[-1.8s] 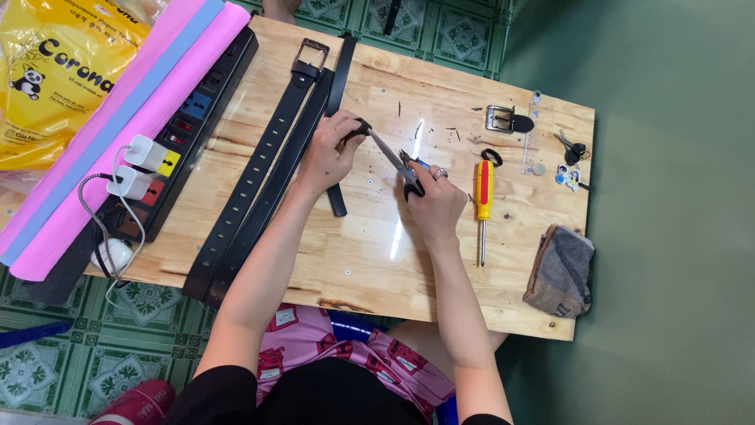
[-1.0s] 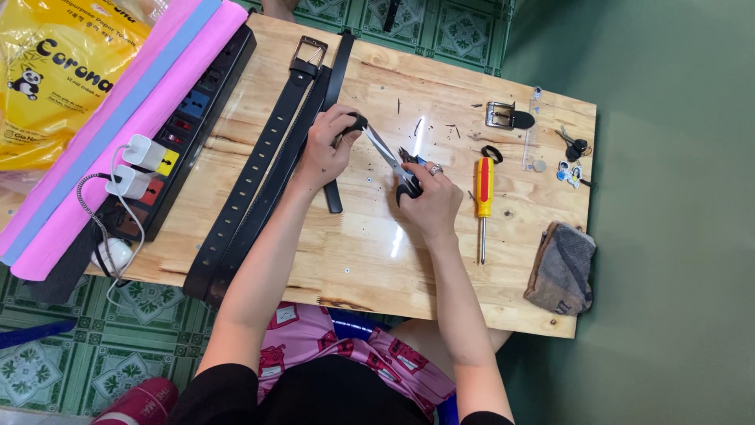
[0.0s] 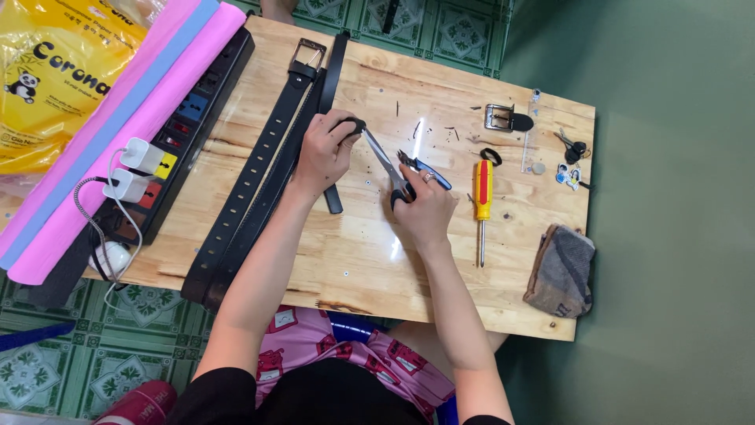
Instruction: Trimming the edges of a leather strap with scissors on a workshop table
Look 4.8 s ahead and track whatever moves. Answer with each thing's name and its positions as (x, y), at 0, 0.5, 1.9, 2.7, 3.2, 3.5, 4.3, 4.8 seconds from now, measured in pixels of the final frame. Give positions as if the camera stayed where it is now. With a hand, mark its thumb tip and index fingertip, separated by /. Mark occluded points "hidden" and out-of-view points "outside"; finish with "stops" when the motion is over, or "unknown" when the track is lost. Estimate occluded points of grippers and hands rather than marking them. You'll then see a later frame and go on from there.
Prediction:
black-handled scissors: (393, 175) (392, 174) (405, 173) (401, 177) (407, 168) (398, 176) (452, 153) (450, 150)
left hand: (362, 128)/(356, 134) (358, 124)/(356, 133) (359, 134)/(365, 145) (362, 136)/(361, 148) (362, 136)/(363, 146) (364, 138)/(363, 144) (359, 130)/(343, 140) (338, 125)/(350, 140)
right hand: (402, 192)/(401, 168) (402, 194)/(399, 169) (410, 192)/(404, 176) (405, 192)/(407, 179) (404, 186)/(411, 174) (402, 196)/(404, 180) (444, 175)/(457, 157) (443, 174)/(456, 158)

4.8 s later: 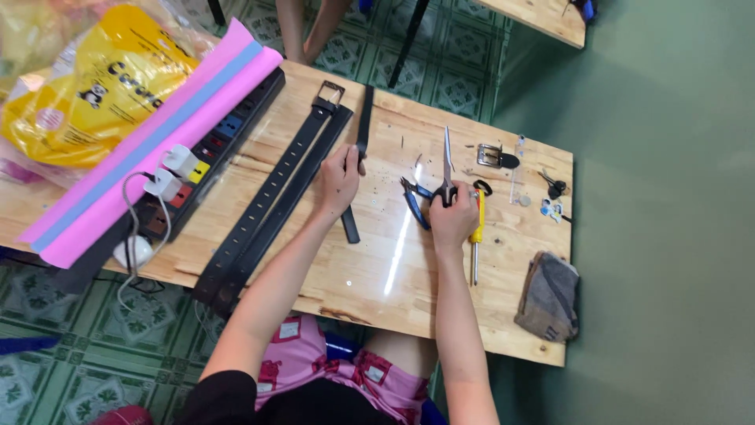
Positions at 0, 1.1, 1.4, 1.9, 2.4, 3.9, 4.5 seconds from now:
black-handled scissors: (447, 177) (455, 171) (451, 170) (440, 171) (442, 166) (461, 163) (470, 165)
left hand: (353, 147)/(362, 160) (375, 151)/(358, 141) (362, 147)/(359, 130) (364, 147)/(368, 149) (369, 152)/(373, 156) (374, 156)/(378, 158) (375, 156)/(379, 157)
right hand: (441, 198)/(452, 184) (449, 186)/(470, 173) (444, 187)/(462, 173) (442, 188)/(447, 182) (443, 187)/(450, 180) (448, 189)/(447, 183) (454, 194)/(452, 185)

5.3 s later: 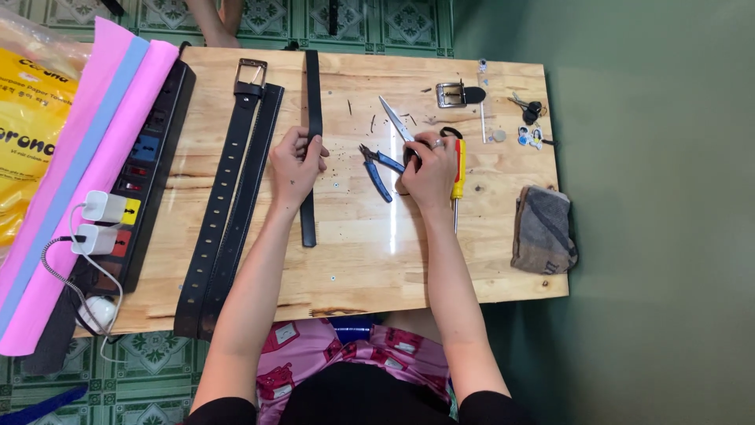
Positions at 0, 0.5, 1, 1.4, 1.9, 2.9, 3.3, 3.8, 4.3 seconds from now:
black-handled scissors: (406, 133) (399, 141) (389, 139) (383, 152) stops
thin black leather sliver: (373, 123) (373, 123) (373, 123) (372, 120) (372, 117) (343, 155) (344, 149) stops
left hand: (316, 139)/(322, 140) (315, 138)/(321, 141) (313, 137)/(318, 140) (307, 137)/(314, 138) (307, 136)/(313, 137) (340, 159)/(324, 144) (338, 152)/(326, 141) (337, 151)/(325, 137) (340, 159)/(326, 141)
right hand: (413, 159)/(407, 148) (408, 166)/(401, 156) (407, 160)/(404, 153) (369, 139)/(376, 116) (373, 122)/(376, 119) (343, 157)/(346, 159) (347, 151)/(350, 154) (348, 152)/(350, 154) (344, 156)/(345, 156)

